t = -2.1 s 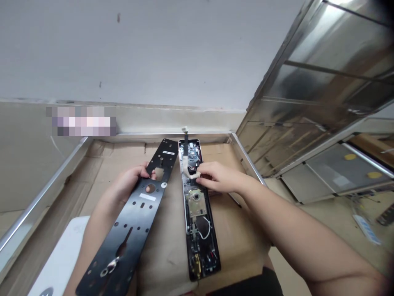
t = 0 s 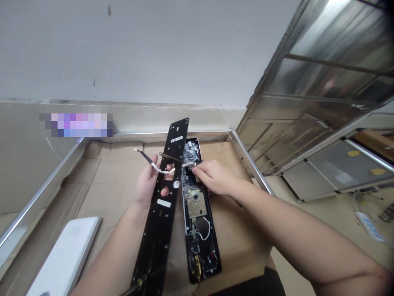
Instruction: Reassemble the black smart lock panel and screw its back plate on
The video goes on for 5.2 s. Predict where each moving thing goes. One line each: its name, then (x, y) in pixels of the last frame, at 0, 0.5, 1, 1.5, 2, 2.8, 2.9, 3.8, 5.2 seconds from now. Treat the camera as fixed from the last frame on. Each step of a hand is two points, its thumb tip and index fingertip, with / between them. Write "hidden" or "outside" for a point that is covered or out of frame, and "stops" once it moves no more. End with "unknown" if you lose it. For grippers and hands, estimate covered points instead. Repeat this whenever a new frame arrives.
black metal back plate: (163, 207) (177, 209) (198, 209) (202, 203) (199, 205) stops
white wrapped connector cable: (158, 169) (180, 223) stops
purple and red handled screwdriver: (234, 199) (234, 199) (234, 199) (234, 199) (234, 199) (234, 199) (234, 199) (219, 181) (236, 145)
left hand: (161, 155)/(169, 171) (182, 164)/(182, 173) (191, 174)/(190, 168) (185, 172)/(185, 173) (189, 175)/(183, 163) (189, 182)/(188, 167) (189, 182)/(188, 167) (175, 169)/(176, 171) (177, 238)/(177, 237)
right hand: (193, 170)/(201, 183) (205, 162)/(208, 163) (193, 170)/(188, 164) (193, 171)/(191, 170) (193, 173)/(189, 171) (199, 168)/(195, 153) (198, 166)/(198, 151) (205, 161)/(206, 162) (237, 137)/(249, 119)

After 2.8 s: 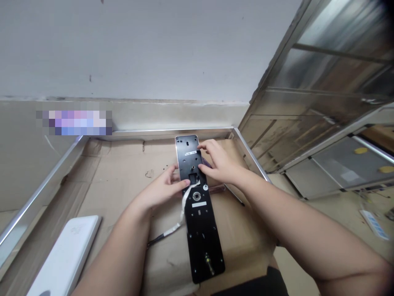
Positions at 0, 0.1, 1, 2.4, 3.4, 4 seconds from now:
purple and red handled screwdriver: (231, 192) (231, 192) (220, 179) (233, 140) (298, 250) (283, 247)
left hand: (190, 181)/(189, 165) (190, 181)/(189, 165) (175, 167)/(176, 169) (177, 238)/(178, 237) (224, 295)/(213, 281) outside/(213, 280)
right hand: (200, 166)/(196, 151) (199, 164)/(199, 148) (206, 159)/(207, 160) (239, 133)/(252, 115) (338, 268)/(374, 237) (313, 257)/(333, 238)

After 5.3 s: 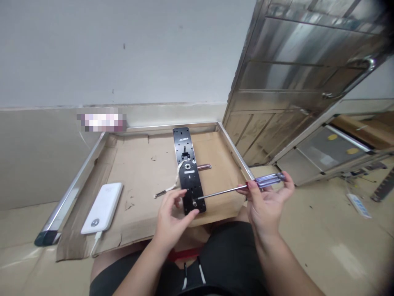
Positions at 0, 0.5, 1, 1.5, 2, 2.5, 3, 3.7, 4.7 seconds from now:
purple and red handled screwdriver: (243, 187) (233, 185) (232, 183) (232, 182) (219, 186) (214, 175) (213, 183) (216, 179) (209, 178)
small screw: (198, 198) (199, 186) (199, 186) (199, 185) hidden hidden hidden hidden hidden
right hand: (249, 182)/(280, 173) (234, 187)/(273, 180) (233, 185)/(268, 178) (232, 184)/(268, 176) (220, 194)/(245, 189) (214, 182)/(237, 170) (222, 193)/(239, 181) (224, 185)/(246, 172) (223, 186)/(227, 171)

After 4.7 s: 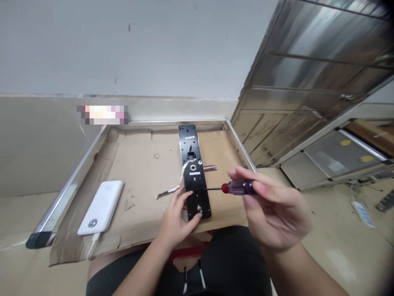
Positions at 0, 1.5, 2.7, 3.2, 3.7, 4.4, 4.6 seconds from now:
right hand: (239, 198)/(252, 185) (240, 188)/(260, 192) (238, 189)/(253, 186) (236, 195)/(249, 192) (237, 195)/(253, 196) (239, 195)/(250, 187) (239, 193)/(250, 187)

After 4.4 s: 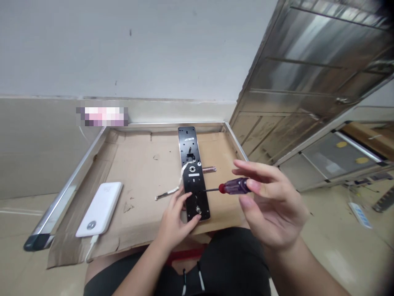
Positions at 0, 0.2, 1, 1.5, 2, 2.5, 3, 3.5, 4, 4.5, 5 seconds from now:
purple and red handled screwdriver: (222, 188) (222, 188) (219, 187) (221, 184) (220, 184) (223, 177) (219, 123) (215, 131) (214, 132) (214, 133) (214, 124)
left hand: (196, 214)/(191, 194) (196, 214)/(191, 195) (195, 214)/(191, 194) (196, 215)/(191, 195) (197, 215)/(191, 194) (190, 214)/(188, 194) (168, 154)/(169, 150) (169, 150)/(169, 153) (170, 150)/(172, 152) (169, 150)/(171, 150) (180, 147)/(175, 145)
right hand: (237, 196)/(247, 188) (237, 194)/(247, 188) (236, 197)/(247, 190) (236, 195)/(249, 180) (234, 196)/(246, 179) (234, 187)/(262, 166) (227, 108)/(238, 101) (221, 116)/(228, 113) (221, 118)/(227, 113) (220, 118)/(227, 114) (223, 115)/(235, 112)

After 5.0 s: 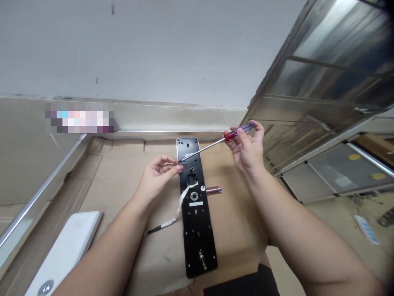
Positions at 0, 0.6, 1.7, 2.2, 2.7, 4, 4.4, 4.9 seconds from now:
purple and red handled screwdriver: (223, 139) (224, 139) (223, 138) (233, 135) (203, 114) (178, 107) (176, 106) (175, 104)
small screw: (180, 162) (178, 162) (179, 166) (183, 158) (173, 140) (167, 141) stops
left hand: (180, 168)/(173, 164) (176, 163)/(167, 161) (180, 166)/(170, 166) (183, 170)/(171, 155) (188, 174)/(176, 153) stops
right hand: (238, 130)/(251, 125) (239, 130)/(253, 124) (232, 135)/(253, 118) (243, 132)/(276, 112) (203, 114)/(244, 73) (175, 100)/(195, 57) (168, 88)/(189, 58) (175, 75)/(184, 55)

